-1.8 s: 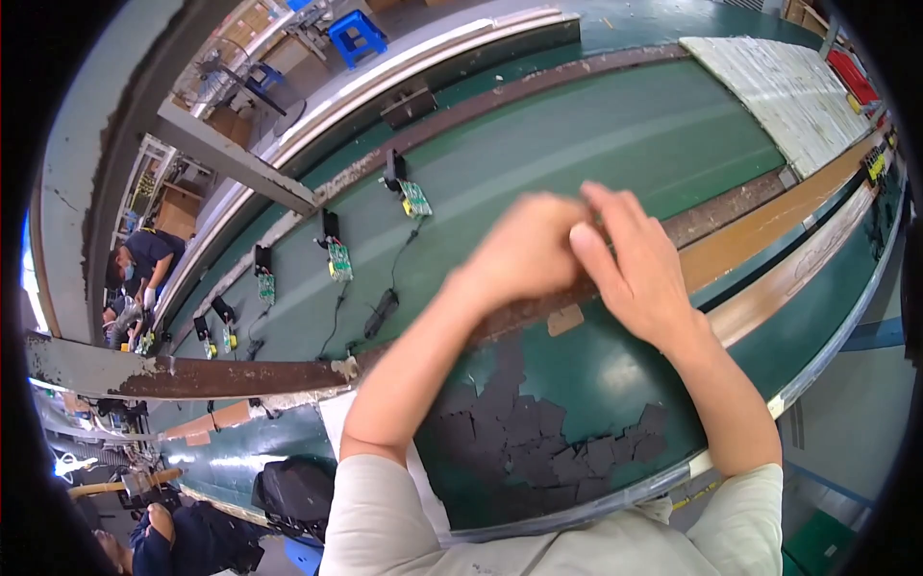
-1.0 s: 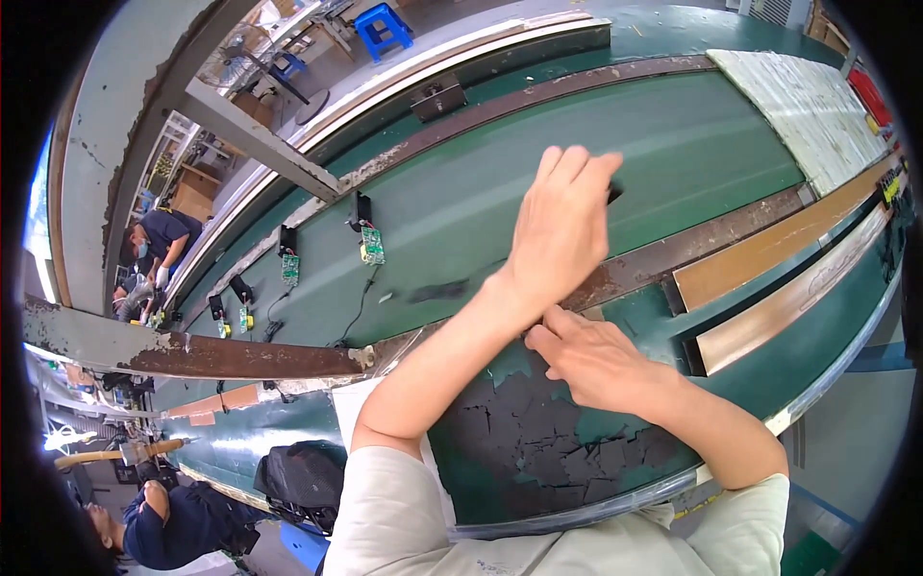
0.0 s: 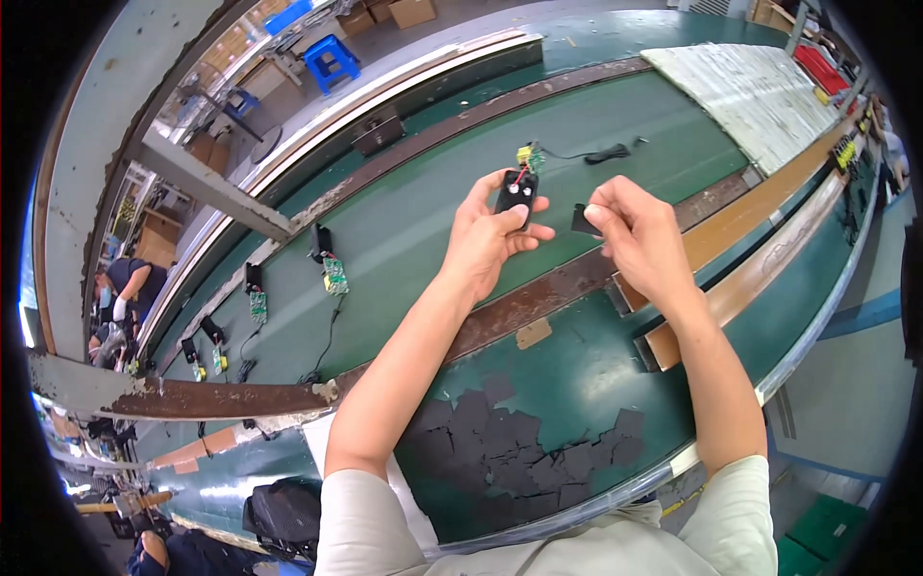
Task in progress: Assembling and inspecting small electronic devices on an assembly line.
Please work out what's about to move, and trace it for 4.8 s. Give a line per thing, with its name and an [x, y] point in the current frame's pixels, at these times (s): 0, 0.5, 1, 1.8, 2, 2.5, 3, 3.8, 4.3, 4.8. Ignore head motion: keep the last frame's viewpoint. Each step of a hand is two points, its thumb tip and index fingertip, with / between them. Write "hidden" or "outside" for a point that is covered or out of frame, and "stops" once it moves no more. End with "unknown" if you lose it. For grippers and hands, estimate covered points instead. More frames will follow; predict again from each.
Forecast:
black adapter with circuit board and cable: [519, 184] [558, 205] [580, 260] [539, 253] [533, 247] [519, 241] [493, 224] [686, 299] [696, 330] [696, 330]
black adapter with circuit board and cable: [330, 262] [330, 262] [330, 262] [330, 262] [330, 262] [330, 262] [330, 262] [331, 254] [475, 257] [448, 196]
small black square sheet: [586, 219] [565, 219] [559, 269] hidden hidden hidden hidden hidden hidden hidden
small black square sheet: [496, 387] [496, 387] [496, 387] [496, 387] [496, 387] [496, 387] [496, 387] [496, 387] [465, 372] [437, 358]
left hand: [522, 206]/[519, 176] [558, 232]/[555, 183] [571, 252]/[577, 238] [520, 222]/[516, 196] [507, 214]/[503, 188] [501, 225]/[497, 194] [486, 216]/[483, 181] [330, 202]/[310, 186] [498, 222]/[496, 202] [451, 211]/[453, 180]
right hand: [590, 211]/[597, 213] [576, 208]/[580, 212] [649, 156]/[634, 148] [553, 210]/[540, 244] [539, 222]/[532, 249] [517, 231]/[533, 219] [500, 246]/[514, 186] [683, 303]/[705, 258] [459, 412]/[444, 396] [471, 327]/[473, 313]

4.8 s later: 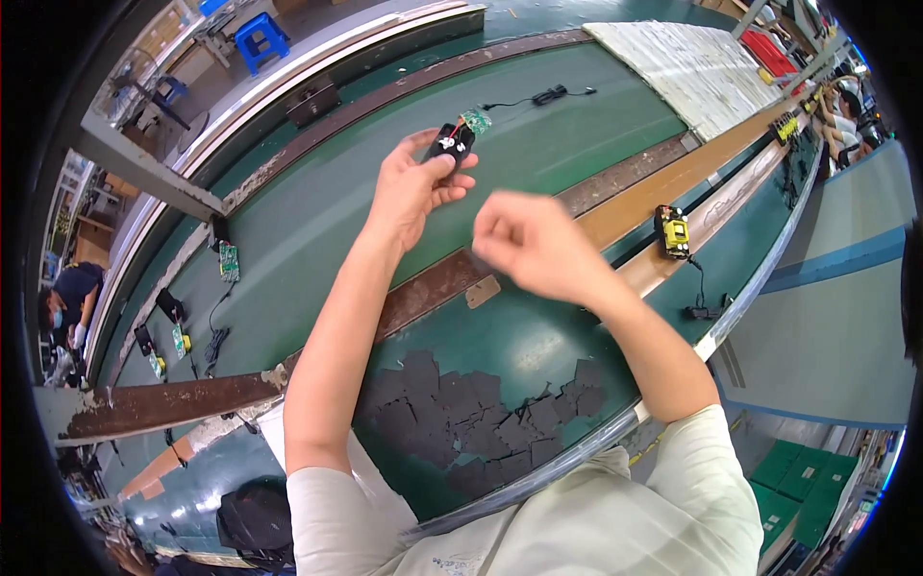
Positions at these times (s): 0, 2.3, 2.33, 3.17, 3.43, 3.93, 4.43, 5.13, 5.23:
black adapter with circuit board and cable: [457, 138] [529, 150] [530, 150] [731, 159] [654, 246] [671, 248] stops
black adapter with circuit board and cable: [225, 251] [225, 251] [225, 251] [225, 251] [235, 216] [466, 182] [444, 145] [510, 151] [522, 159]
small black square sheet: hidden hidden hidden hidden hidden hidden [428, 360] [511, 179] [501, 180]
left hand: [448, 159]/[445, 134] [505, 160]/[501, 129] [505, 158]/[502, 128] [316, 140]/[276, 118] [274, 173]/[238, 166] [485, 148]/[474, 134] [420, 153]/[426, 144] [491, 178]/[493, 136] [506, 180]/[508, 146]
right hand: [479, 258]/[480, 244] [501, 171]/[502, 123] [502, 169]/[503, 122] [723, 155]/[740, 111] [643, 249]/[651, 223] [431, 367]/[432, 346] [434, 348]/[441, 340] [511, 166]/[513, 176] [521, 160]/[520, 168]

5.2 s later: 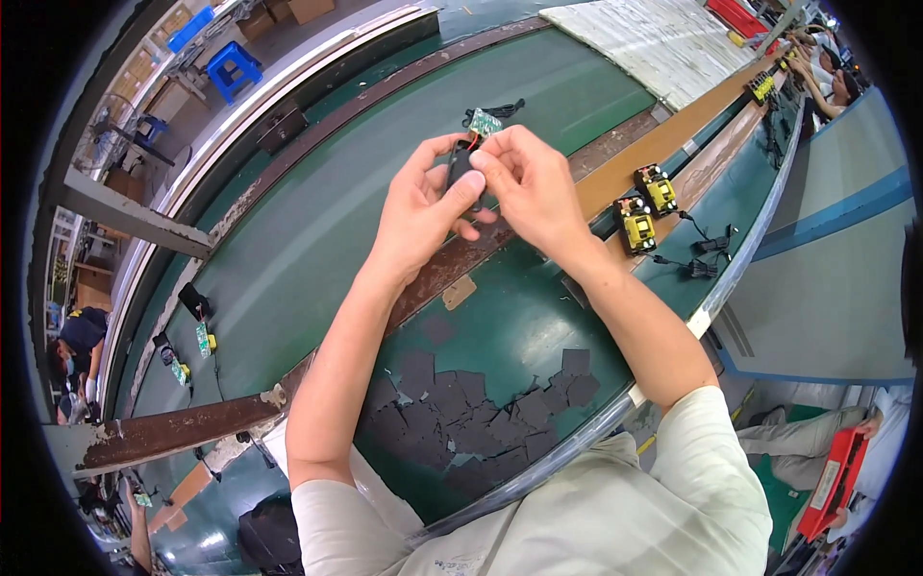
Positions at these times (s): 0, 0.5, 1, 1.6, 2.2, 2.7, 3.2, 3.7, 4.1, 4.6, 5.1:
black adapter with circuit board and cable: [470, 153] [482, 176] [470, 167] [461, 155] [560, 91] [596, 251] [632, 210] stops
black adapter with circuit board and cable: [199, 320] [199, 320] [199, 320] [199, 320] [199, 320] [216, 307] [312, 161] [402, 146] [464, 155] [491, 198] [478, 176]
small black square sheet: [438, 328] [438, 328] [438, 328] [438, 328] [438, 328] [438, 328] [438, 328] [470, 236] [483, 178] hidden hidden
left hand: [469, 175]/[468, 142] [459, 169]/[459, 156] [446, 164]/[439, 143] [450, 158]/[436, 135] [379, 131]/[369, 114] [212, 248]/[197, 245] [304, 133]/[307, 127] [399, 166]/[395, 145] [466, 189]/[463, 143] [480, 192]/[491, 176] [446, 156]/[443, 135]
right hand: [481, 154]/[482, 161] [488, 150]/[491, 174] [460, 172]/[476, 163] [466, 177]/[465, 134] [561, 108]/[564, 77] [616, 251]/[606, 212] [473, 319]/[463, 299] [470, 227]/[449, 216] [490, 167]/[480, 157] [518, 118]/[499, 148] [489, 146]/[477, 182]

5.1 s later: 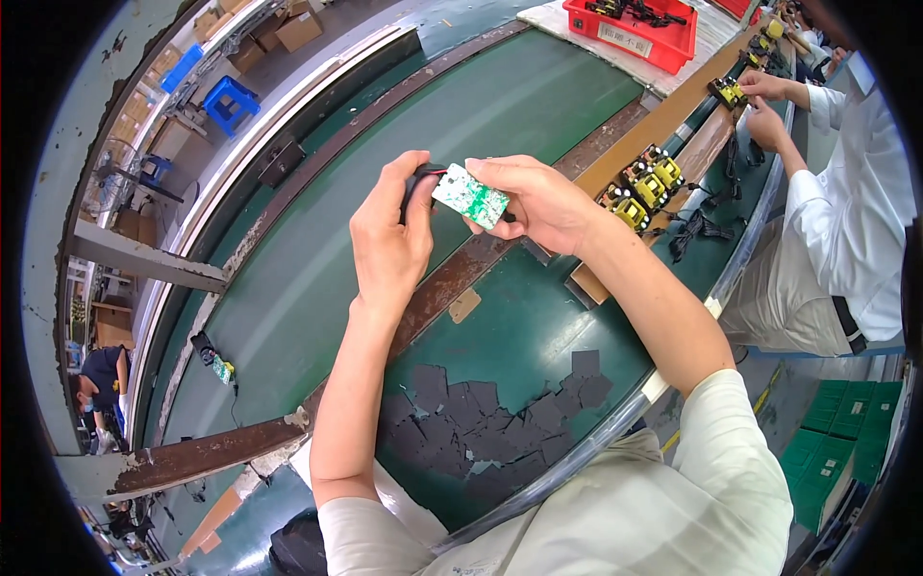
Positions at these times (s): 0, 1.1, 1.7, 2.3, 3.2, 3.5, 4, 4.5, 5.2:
black adapter with circuit board and cable: [453, 194] [443, 198] [449, 197] [471, 182] [449, 181] [449, 183] [476, 158] [615, 220] [641, 192]
black adapter with circuit board and cable: [215, 360] [215, 360] [215, 360] [215, 360] [215, 360] [215, 360] [215, 360] [235, 318] [318, 194]
left hand: [428, 174]/[423, 155] [423, 186]/[415, 162] [425, 186]/[420, 164] [463, 203]/[447, 168] [444, 183]/[435, 156] [441, 187]/[433, 159] [407, 183]/[396, 164] [242, 285]/[199, 294] [321, 155]/[315, 148]
right hand: [469, 160]/[462, 197] [447, 199]/[450, 208] [440, 214]/[456, 190] [455, 190]/[470, 169] [449, 205]/[446, 149] [448, 210]/[442, 155] [476, 165]/[464, 141] [620, 214]/[621, 164] [429, 378]/[410, 368]

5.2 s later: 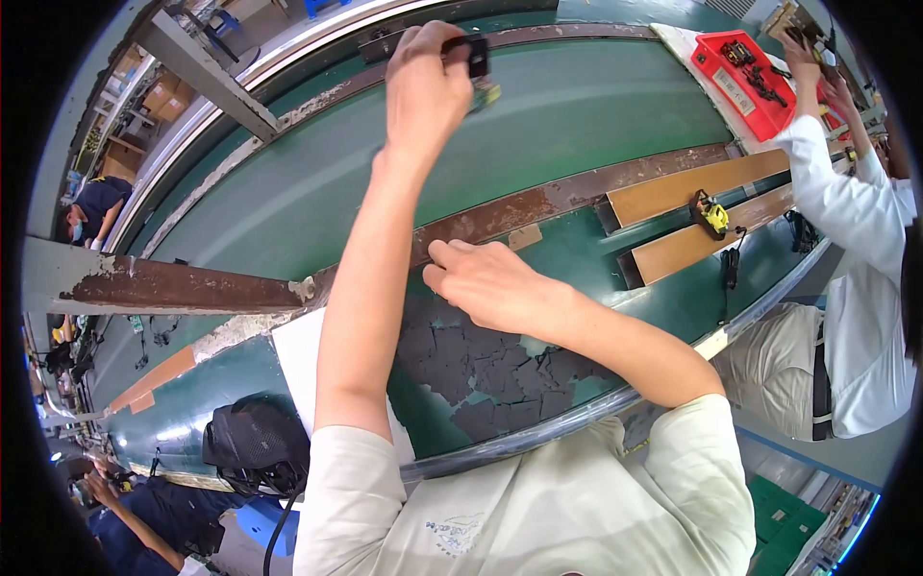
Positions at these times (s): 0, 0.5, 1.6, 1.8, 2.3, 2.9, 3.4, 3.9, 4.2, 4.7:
black adapter with circuit board and cable: [476, 69] [475, 94] [576, 143] [580, 143] [587, 137] [579, 126] [584, 125] [574, 112] [573, 105] [587, 112]
left hand: [454, 47]/[448, 40] [448, 112]/[451, 114] [550, 145]/[555, 139] [535, 141]/[536, 123] [529, 132]/[536, 107] [517, 128]/[518, 110] [525, 140]/[524, 113] [540, 141]/[525, 111] [523, 118]/[518, 99] [546, 129]/[541, 105]
right hand: [456, 295]/[442, 278] [491, 264]/[484, 256] [573, 128]/[568, 143] [562, 134]/[551, 160] [560, 132]/[542, 157] [533, 151]/[544, 144] [540, 143]/[550, 135] [534, 152]/[553, 118] [532, 150]/[545, 102] [542, 153]/[544, 108]

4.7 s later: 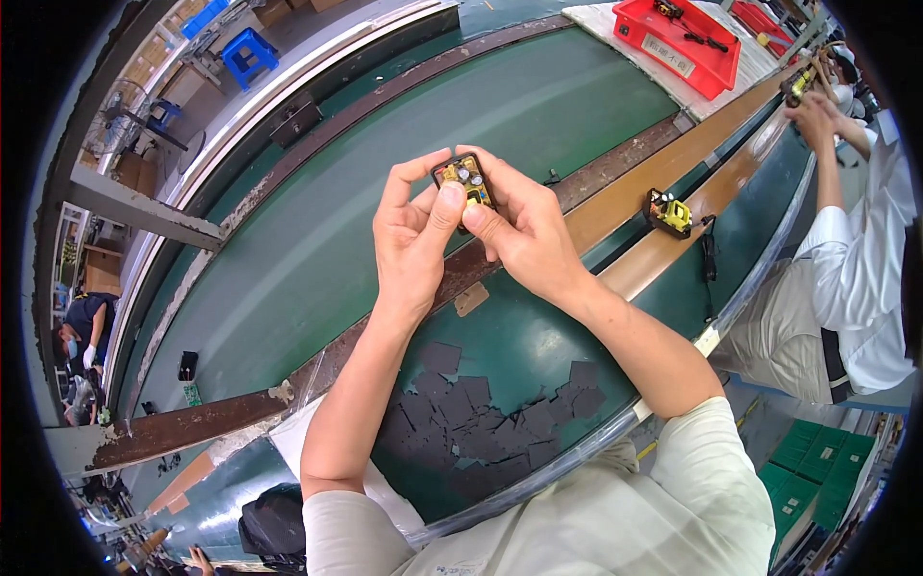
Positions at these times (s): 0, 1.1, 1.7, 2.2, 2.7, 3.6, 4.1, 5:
black adapter with circuit board and cable: [668, 213] [668, 213] [668, 213] [668, 213] [668, 213] [689, 194] [681, 212] [681, 212]
black adapter with circuit board and cable: [464, 187] [458, 194] [490, 168] [457, 183] [497, 157] [668, 205] [666, 224] [666, 224]
pile of black square sheets: [482, 422] [482, 422] [482, 422] [482, 422] [482, 422] [482, 422] [482, 422] [466, 394]
left hand: [456, 188]/[450, 157] [436, 182]/[443, 164] [461, 185]/[468, 165] [464, 191]/[443, 147] [476, 197]/[467, 162] [504, 253]/[505, 231] [499, 250]/[503, 229] [392, 178]/[390, 158]
right hand: [463, 212]/[457, 156] [453, 216]/[452, 155] [495, 171]/[479, 144] [461, 211]/[458, 137] [493, 171]/[483, 139] [663, 219]/[677, 178] [542, 469]/[529, 383] [428, 412]/[413, 396]

